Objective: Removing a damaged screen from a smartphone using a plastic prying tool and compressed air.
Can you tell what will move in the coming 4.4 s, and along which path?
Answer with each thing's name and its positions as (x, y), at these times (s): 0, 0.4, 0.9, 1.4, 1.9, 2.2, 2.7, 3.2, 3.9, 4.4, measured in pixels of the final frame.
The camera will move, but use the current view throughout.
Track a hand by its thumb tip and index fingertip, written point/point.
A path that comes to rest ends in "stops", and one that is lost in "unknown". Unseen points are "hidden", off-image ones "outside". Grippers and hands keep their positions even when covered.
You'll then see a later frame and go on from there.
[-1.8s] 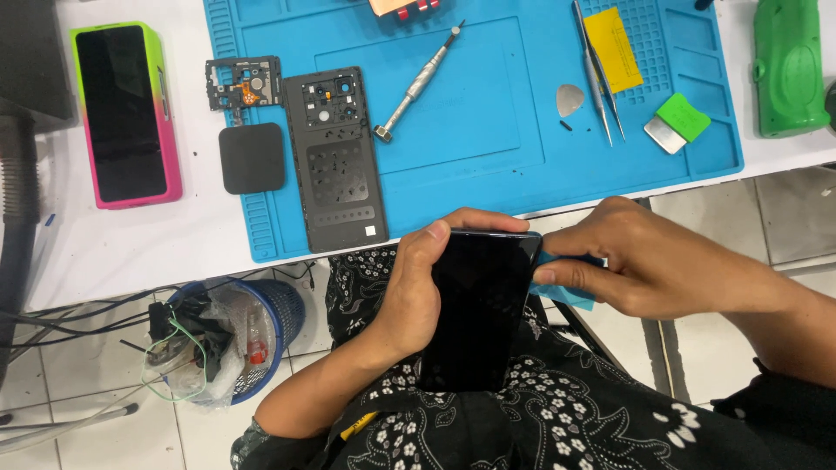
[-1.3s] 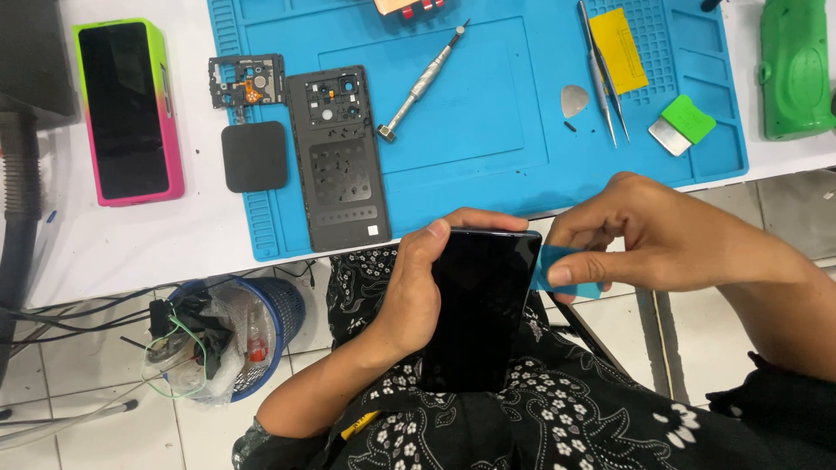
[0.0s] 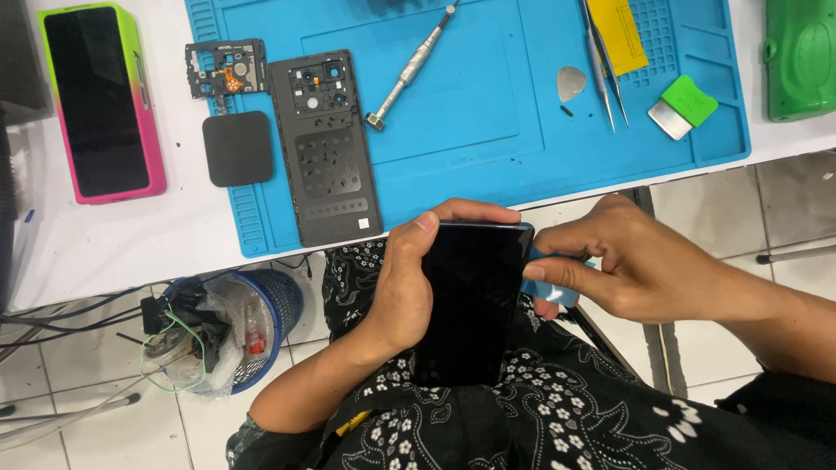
black smartphone: (470, 303) (469, 303) (476, 304) (475, 307) (472, 315) (472, 313) (474, 313) (483, 317) (481, 320) (475, 318)
thin blue plastic prying card: (550, 279) (545, 287) (566, 274) (560, 265) (559, 280) (555, 293) (551, 300) (570, 292) (565, 306) (552, 317)
right hand: (525, 275)/(540, 311) (522, 285)/(552, 314) (540, 282)/(576, 291) (540, 258)/(539, 288) (530, 274)/(547, 301) (524, 289)/(549, 317) (529, 299)/(579, 318) (545, 296)/(549, 316) (534, 297)/(557, 329) (524, 312)/(551, 349)

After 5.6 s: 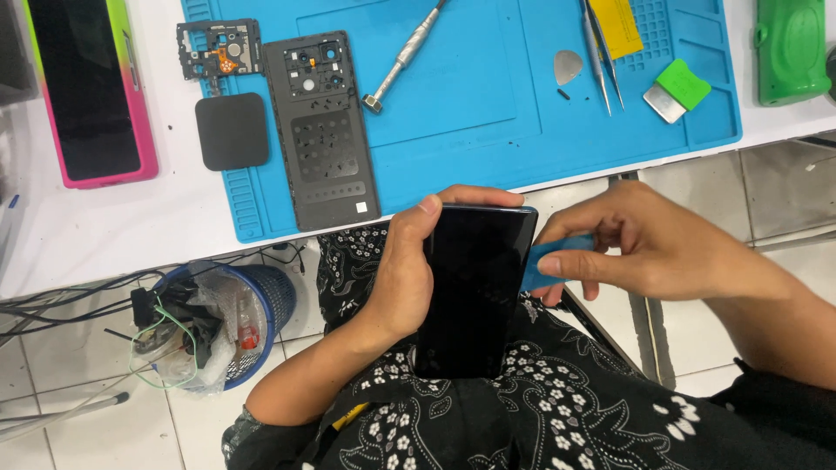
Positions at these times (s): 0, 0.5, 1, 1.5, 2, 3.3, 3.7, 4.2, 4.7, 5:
thin blue plastic prying card: (555, 262) (560, 270) (559, 266) (554, 277) (546, 291) (551, 271) (548, 279) (544, 292) (535, 305) (545, 301)
right hand: (540, 269)/(531, 283) (539, 264)/(548, 296) (532, 257)/(541, 282) (522, 272)/(547, 308) (516, 284)/(536, 327) (529, 266)/(533, 291) (521, 274)/(536, 305) (516, 288)/(527, 323) (510, 303)/(522, 340) (522, 303)/(577, 317)

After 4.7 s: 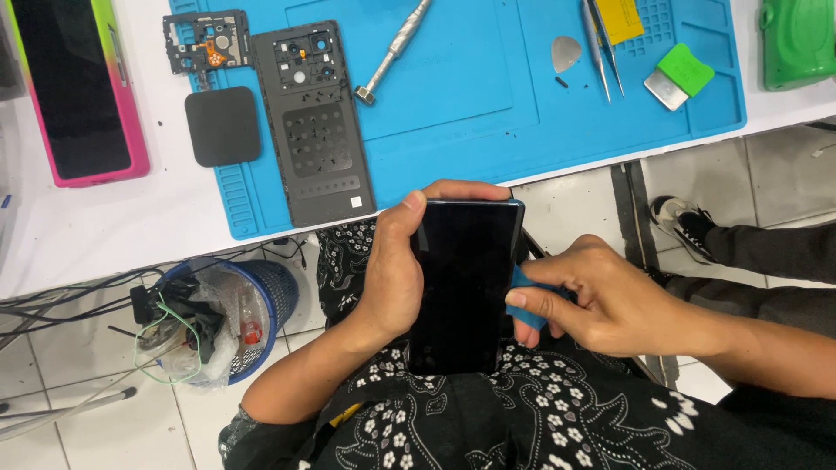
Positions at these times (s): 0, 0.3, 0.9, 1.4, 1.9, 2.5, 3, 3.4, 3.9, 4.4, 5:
black smartphone: (464, 286) (467, 287) (464, 291) (467, 290) (464, 289) (461, 288) (459, 271) (467, 233) (472, 221) (467, 205) (482, 207)
thin blue plastic prying card: (532, 299) (543, 294) (546, 277) (547, 277) (539, 290) (528, 312) (530, 290) (538, 261) (546, 253) (537, 248) (556, 252)
left hand: (418, 189)/(502, 201) (428, 188)/(509, 199) (424, 191)/(505, 202) (426, 191)/(506, 202) (421, 192)/(503, 203) (415, 189)/(499, 200) (407, 171)/(492, 172) (433, 110)/(520, 130) (452, 90)/(537, 116) (442, 72)/(532, 95) (471, 60)/(569, 102)
right hand: (506, 298)/(519, 334) (519, 297)/(576, 310) (528, 287)/(519, 290) (520, 272)/(526, 294) (507, 289)/(532, 321) (501, 313)/(532, 345) (517, 282)/(529, 318) (520, 253)/(542, 277) (522, 245)/(555, 281) (511, 241)/(540, 279) (538, 254)/(584, 273)

